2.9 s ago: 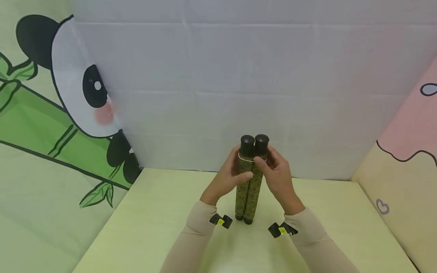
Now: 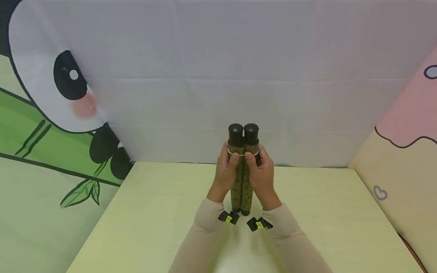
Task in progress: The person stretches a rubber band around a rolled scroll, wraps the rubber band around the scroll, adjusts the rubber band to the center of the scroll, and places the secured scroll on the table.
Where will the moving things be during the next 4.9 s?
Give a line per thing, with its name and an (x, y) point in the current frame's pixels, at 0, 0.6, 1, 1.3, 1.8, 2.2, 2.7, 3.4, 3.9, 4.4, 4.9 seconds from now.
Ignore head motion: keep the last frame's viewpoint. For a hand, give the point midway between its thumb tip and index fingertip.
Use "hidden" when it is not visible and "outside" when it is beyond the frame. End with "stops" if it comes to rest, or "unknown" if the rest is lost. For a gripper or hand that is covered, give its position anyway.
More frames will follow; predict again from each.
rolled green-gold scroll with black ends: (242, 173) (242, 173) (240, 176) (241, 175) (238, 179) (236, 184) (234, 188) (235, 187) (236, 186) (237, 182) (238, 183)
thin pale rubber band: (242, 155) (242, 157) (239, 161) (241, 158) (239, 165) (237, 169) (236, 174) (236, 174) (237, 174) stops
left hand: (232, 148) (232, 149) (231, 146) (233, 149) (232, 156) (231, 160) (228, 164) (228, 164) (229, 168) (230, 165) (232, 163)
right hand: (240, 147) (240, 150) (237, 151) (237, 151) (235, 158) (235, 161) (234, 165) (234, 165) (235, 169) (235, 165) (235, 161)

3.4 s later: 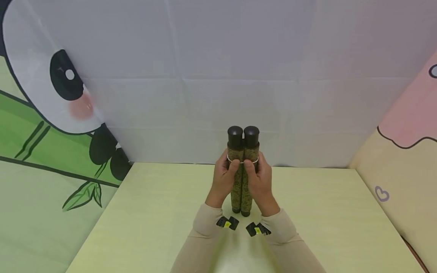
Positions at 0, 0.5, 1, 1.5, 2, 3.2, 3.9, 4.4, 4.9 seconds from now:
left hand: (235, 153) (234, 158) (236, 154) (238, 152) (235, 153) (231, 167) (230, 157) (233, 160) (234, 160)

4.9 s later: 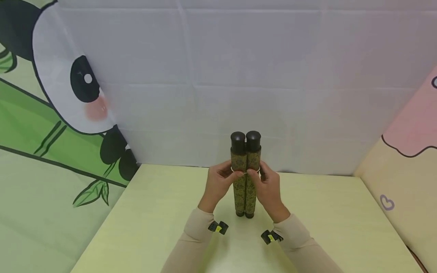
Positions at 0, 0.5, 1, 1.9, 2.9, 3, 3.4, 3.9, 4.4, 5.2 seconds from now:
thin pale rubber band: (246, 172) (244, 174) (245, 175) (248, 170) (246, 175) (246, 175) (244, 177) (243, 182) stops
left hand: (237, 166) (235, 169) (235, 171) (241, 164) (239, 169) (238, 170) (237, 172) (235, 178) (235, 177) (235, 174)
right hand: (243, 166) (242, 167) (242, 168) (244, 159) (244, 165) (244, 166) (243, 169) (242, 175) (242, 175) (239, 171)

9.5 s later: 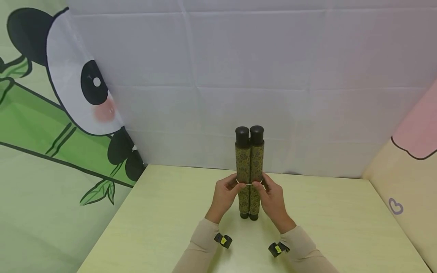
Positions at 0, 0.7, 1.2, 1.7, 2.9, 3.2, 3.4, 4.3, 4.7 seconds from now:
rolled green-gold scroll with black ends: (249, 177) (249, 178) (246, 185) (247, 183) (248, 184) (248, 187) (249, 191) (251, 202) (253, 207)
thin pale rubber band: (249, 184) (249, 186) (245, 193) (246, 192) (247, 193) (248, 191) (249, 193) (251, 200) (253, 204)
left hand: (240, 178) (239, 180) (236, 186) (236, 187) (237, 191) (237, 193) (236, 195) (240, 207) (242, 210)
right hand: (248, 175) (247, 177) (245, 184) (246, 186) (248, 191) (247, 193) (248, 196) (248, 210) (251, 214)

